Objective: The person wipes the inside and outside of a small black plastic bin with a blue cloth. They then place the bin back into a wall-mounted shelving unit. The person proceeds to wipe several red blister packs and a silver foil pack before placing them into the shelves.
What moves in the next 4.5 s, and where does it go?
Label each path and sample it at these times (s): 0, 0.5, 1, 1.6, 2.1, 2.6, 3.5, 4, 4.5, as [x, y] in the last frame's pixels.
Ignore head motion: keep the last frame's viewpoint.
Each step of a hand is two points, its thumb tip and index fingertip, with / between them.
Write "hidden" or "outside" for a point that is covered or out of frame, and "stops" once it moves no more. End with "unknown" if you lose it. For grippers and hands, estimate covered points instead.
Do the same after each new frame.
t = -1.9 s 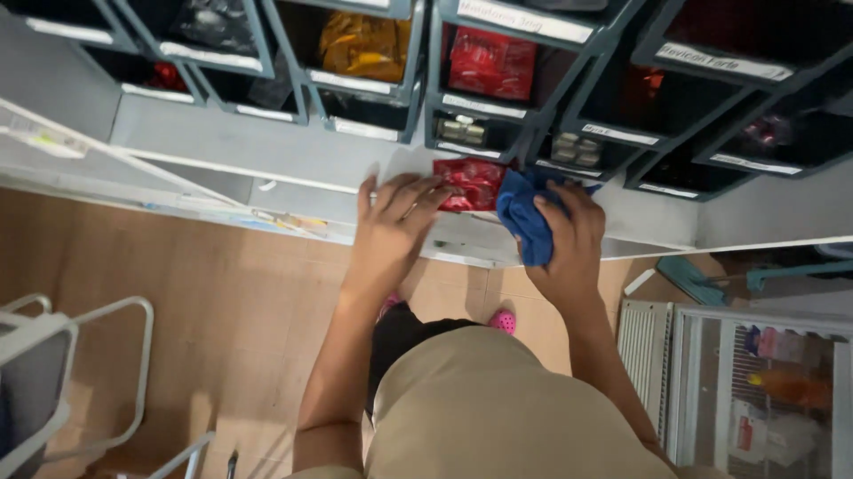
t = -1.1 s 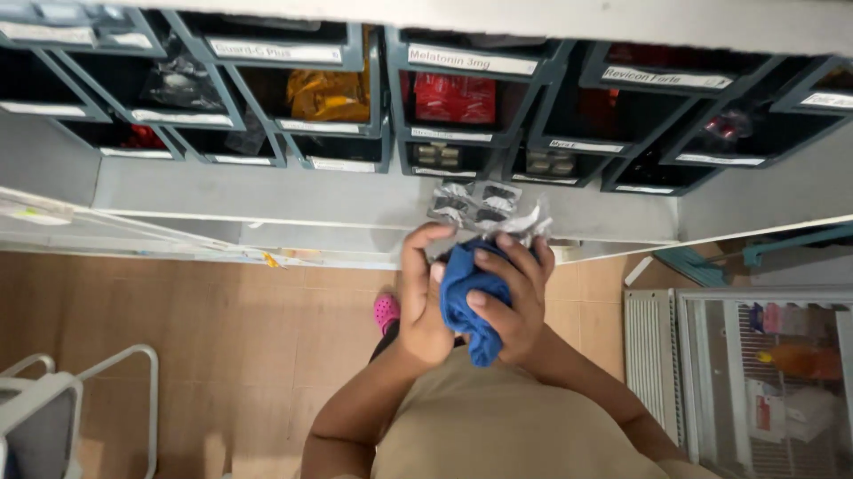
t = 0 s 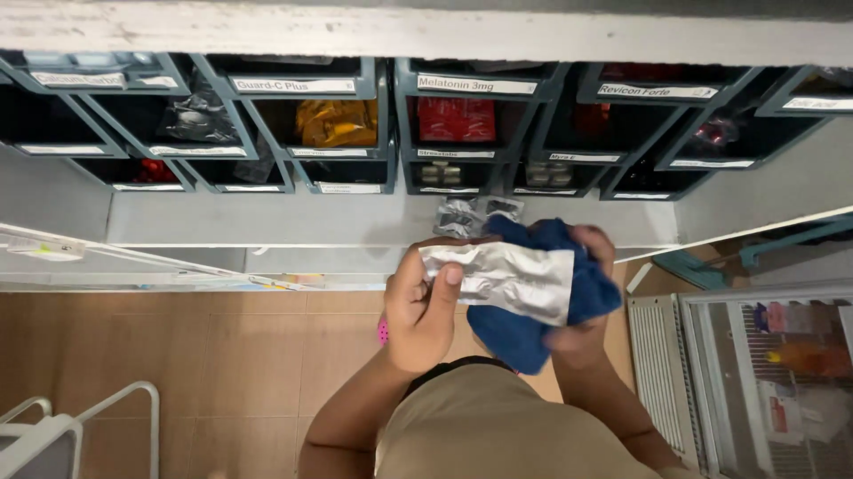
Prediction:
blue cloth: [533, 299] [492, 295] [565, 253] [629, 249] [751, 217] outside [752, 182] [549, 217] [606, 230]
red and silver foil pack: [498, 278] [520, 216] [473, 269] [521, 278] [660, 177] outside hidden hidden hidden
red and silver foil pack: [477, 216] [477, 216] [477, 216] [477, 216] hidden hidden hidden [494, 200] [501, 203]
left hand: [457, 269]/[463, 250] [435, 296]/[504, 207] [376, 291]/[478, 210] [436, 294]/[508, 259] [612, 146]/[618, 104] outside [667, 126]/[684, 59] [486, 238]/[491, 199] [498, 225]/[490, 230]
right hand: [537, 342]/[573, 228] [456, 340]/[458, 324] [545, 275]/[570, 265] [660, 257]/[709, 252] [731, 214]/[746, 207] outside [722, 196]/[752, 186] [536, 226]/[551, 200] [590, 254]/[655, 219]

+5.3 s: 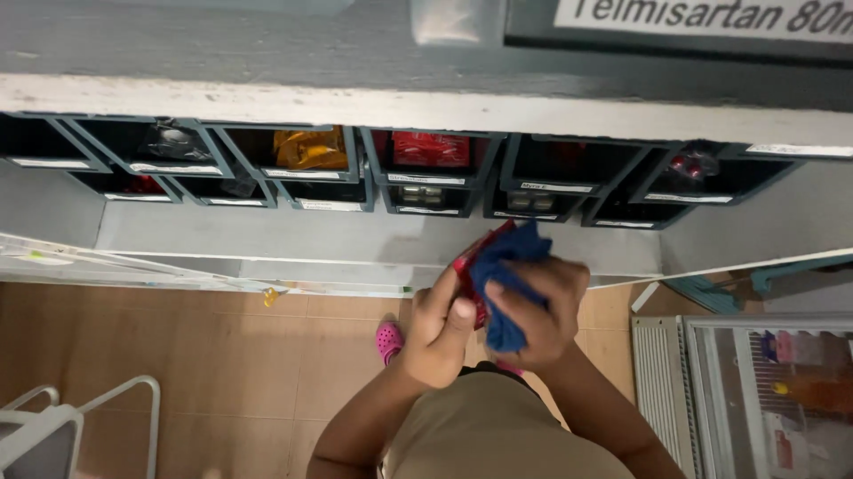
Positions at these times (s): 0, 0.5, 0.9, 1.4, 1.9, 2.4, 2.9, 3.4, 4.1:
blue cloth: [509, 277] [555, 328] [533, 324] [549, 304] [628, 290] [574, 304] [577, 314] [626, 277] [600, 321]
red and silver foil pack: [473, 263] [516, 261] [534, 241] [561, 248] [546, 260] [534, 269] [538, 291] [542, 314] [534, 292]
left hand: [470, 300]/[482, 252] [521, 282]/[502, 225] [506, 312]/[524, 220] [532, 340]/[558, 236] [538, 342]/[573, 296] [539, 296]/[499, 219] [565, 362]/[570, 267] [532, 322]/[555, 300] [543, 292]/[553, 276]
right hand: [473, 309]/[491, 283] [547, 341]/[574, 314] [514, 342]/[540, 318] [524, 322]/[550, 309] [629, 292]/[676, 290] [563, 319]/[603, 290] [556, 320]/[590, 320] [618, 257]/[652, 276] [583, 303]/[591, 293]

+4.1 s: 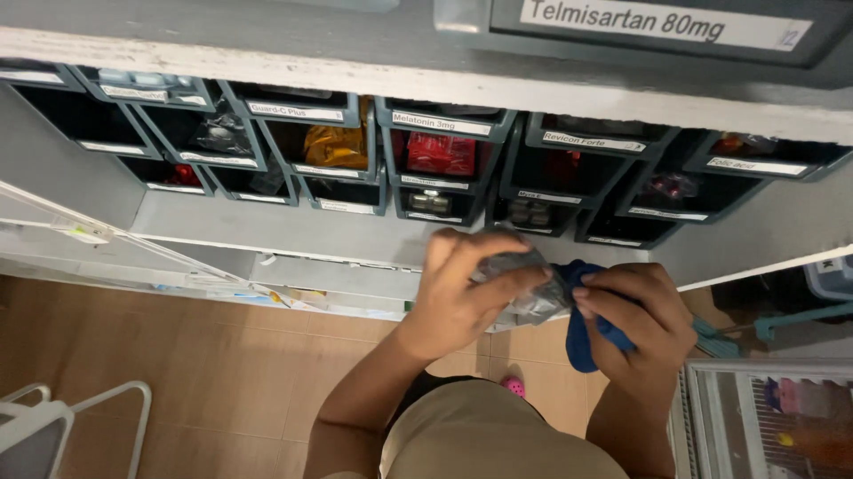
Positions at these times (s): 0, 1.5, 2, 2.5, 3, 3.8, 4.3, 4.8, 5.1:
blue cloth: [589, 319] [717, 162] [474, 282] [445, 261] [439, 264] [445, 261] stops
red and silver foil pack: [528, 286] [625, 35] hidden hidden hidden hidden hidden hidden hidden
stack of gray bins labeled Melatonin: [440, 149] [440, 149] [440, 149] [440, 149] [362, 159] stops
left hand: [537, 288]/[546, 272] [627, 154]/[665, 80] [387, 245]/[368, 207] [363, 241]/[344, 212] [375, 217]/[354, 229] [372, 229]/[350, 243] [372, 223]/[351, 217] stops
right hand: [574, 303]/[581, 292] [680, 140]/[691, 117] [464, 272]/[472, 265] [440, 233]/[439, 216] [431, 233]/[430, 215] [446, 226]/[454, 200] [441, 226]/[450, 207] stops

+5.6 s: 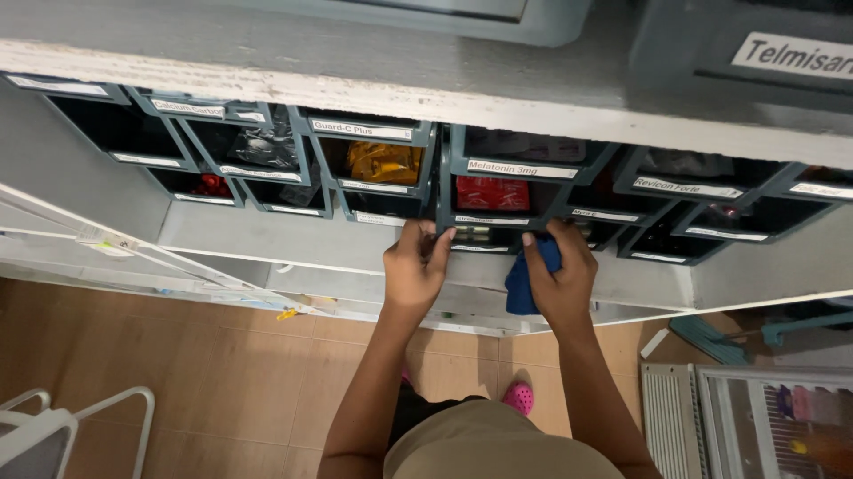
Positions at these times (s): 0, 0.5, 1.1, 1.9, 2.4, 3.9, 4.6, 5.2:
blue cloth: [530, 275] [630, 267] [623, 257] [629, 247] [643, 226] [640, 258] [642, 263] [659, 244]
gray bin labeled Revicon Forte: [696, 174] [691, 173] [685, 172] [695, 166] [695, 162] [675, 166] [679, 169] [714, 168]
left hand: [455, 231]/[437, 233] [449, 233]/[435, 233] [443, 246]/[429, 247] [437, 245]/[423, 247] [442, 246]/[430, 248] [436, 244]/[420, 244] [433, 241]/[420, 243] [428, 243]/[416, 245]
right hand: [530, 237]/[536, 225] [634, 203]/[685, 165] [635, 187]/[680, 173] [668, 192]/[684, 156] [683, 185]/[690, 160] [698, 207]/[668, 152] [683, 212]/[666, 162] [667, 187]/[713, 171]

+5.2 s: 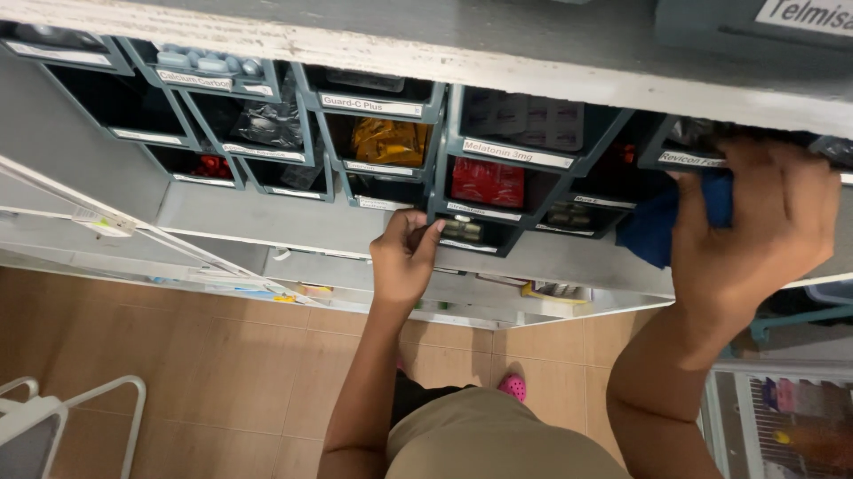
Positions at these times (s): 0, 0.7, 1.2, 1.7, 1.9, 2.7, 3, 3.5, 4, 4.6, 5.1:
blue cloth: [666, 220] [663, 223] [669, 227] [670, 225] [672, 218] [670, 221] [669, 217] [666, 227] [666, 230] [669, 230] [669, 246]
stack of gray bins labeled Melatonin: [512, 160] [510, 187] [513, 203] [485, 220] [486, 221] [475, 223] [483, 223] stops
left hand: [440, 224]/[428, 225] [436, 265]/[421, 261] [424, 290]/[410, 287] [399, 337]/[393, 323] [386, 344]/[378, 330] stops
right hand: [675, 166]/[720, 147] [666, 158]/[703, 136] [678, 166]/[714, 137] [682, 152]/[728, 144] [682, 150]/[721, 143] [675, 153]/[716, 139] [680, 155]/[716, 143] [684, 165]/[712, 142] [703, 160]/[711, 137] [708, 158]/[718, 138] [696, 185]/[737, 144]

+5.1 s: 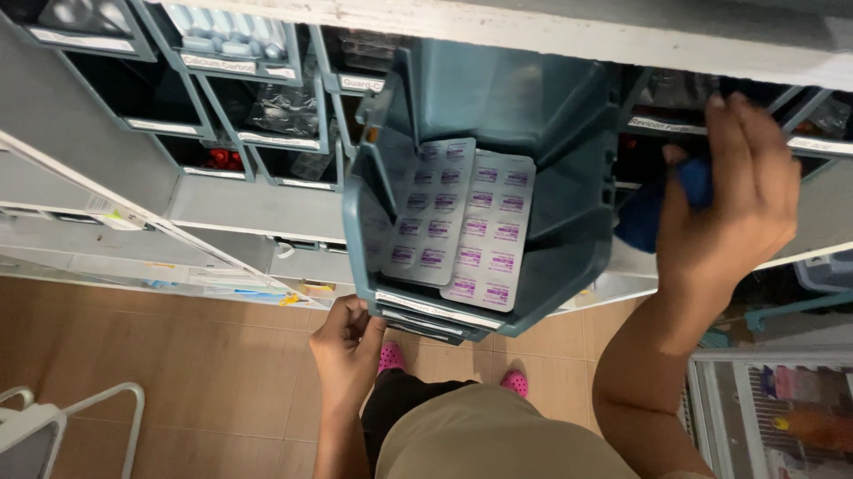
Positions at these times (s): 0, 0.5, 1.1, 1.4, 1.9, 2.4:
blue cloth: [656, 206] [657, 190] [614, 267] [593, 310] [477, 432] outside
stack of gray bins labeled Melatonin: [481, 200] [428, 191] [471, 208] [480, 219] [532, 288] [550, 332]
gray bin labeled Revicon Forte: [693, 102] [686, 105] [666, 117] [666, 117] [666, 117] hidden
left hand: [379, 318]/[372, 308] [382, 313]/[374, 304] [383, 314]/[377, 303] [371, 308]/[357, 309] [375, 318]/[366, 312] [452, 410]/[454, 396]
right hand: [680, 148]/[715, 101] [687, 143]/[696, 104] [615, 223]/[641, 208] [563, 281]/[585, 262] [489, 376]/[516, 343] [499, 462]/[563, 427]

